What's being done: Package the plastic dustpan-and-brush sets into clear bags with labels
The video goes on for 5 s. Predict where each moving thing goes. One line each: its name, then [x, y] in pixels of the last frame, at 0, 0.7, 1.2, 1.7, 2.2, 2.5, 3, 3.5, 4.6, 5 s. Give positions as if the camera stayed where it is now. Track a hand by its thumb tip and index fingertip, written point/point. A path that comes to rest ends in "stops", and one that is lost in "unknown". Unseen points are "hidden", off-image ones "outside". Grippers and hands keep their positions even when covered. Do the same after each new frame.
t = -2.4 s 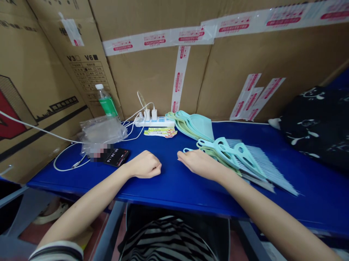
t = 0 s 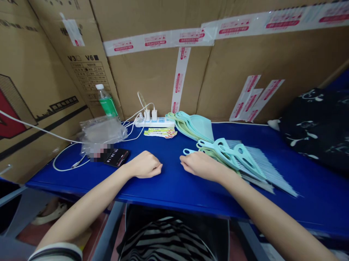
left hand: [162, 166]/[151, 174] [163, 166]/[153, 173] [166, 163]/[156, 168] [157, 160]/[163, 161] [159, 164]/[156, 169] stops

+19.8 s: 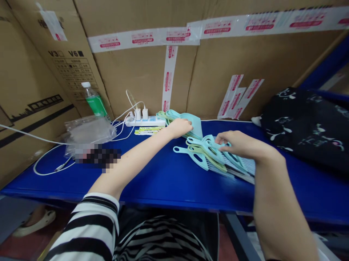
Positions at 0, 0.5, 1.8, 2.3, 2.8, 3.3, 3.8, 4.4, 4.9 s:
light blue plastic dustpan: [191, 122] [178, 116] [154, 155] [158, 161] [165, 163] [166, 173] [165, 170] [159, 170] [159, 173]
light blue hand brush: [236, 154] [228, 138] [208, 154] [214, 154] [197, 150] [171, 153] [166, 163] [161, 165] [161, 166]
left hand: [184, 128]/[186, 131] [171, 126]/[173, 129] [145, 170]/[149, 172] [151, 179]/[156, 179] [150, 172]/[159, 172] [146, 144]/[148, 153] [146, 151]/[154, 151] [141, 154]/[153, 151] [140, 155]/[153, 154]
right hand: [218, 147]/[215, 147] [208, 135]/[203, 133] [178, 153]/[179, 153] [182, 148]/[185, 149] [169, 148]/[164, 137] [147, 157]/[144, 150] [174, 155]/[169, 145] [196, 161]/[177, 146] [193, 156]/[174, 145]

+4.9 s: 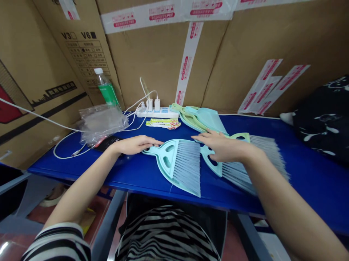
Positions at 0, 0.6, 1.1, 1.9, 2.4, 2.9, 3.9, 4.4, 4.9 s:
light blue hand brush: [177, 159] [176, 163] [176, 163] [169, 164] [170, 164] [169, 164] [170, 166] stops
light blue hand brush: [225, 154] [225, 154] [225, 154] [229, 150] [252, 149] [252, 150] [246, 147] stops
left hand: [153, 146]/[166, 146] [159, 151]/[165, 152] [160, 155]/[164, 154] [156, 157]/[159, 157] [156, 157]/[159, 156] [156, 156]/[159, 156] [155, 160]/[157, 159] stops
right hand: [210, 152]/[187, 139] [169, 184]/[161, 148] [171, 178]/[162, 148] [215, 146]/[203, 148] [245, 131]/[226, 136] [244, 136]/[229, 137] unknown

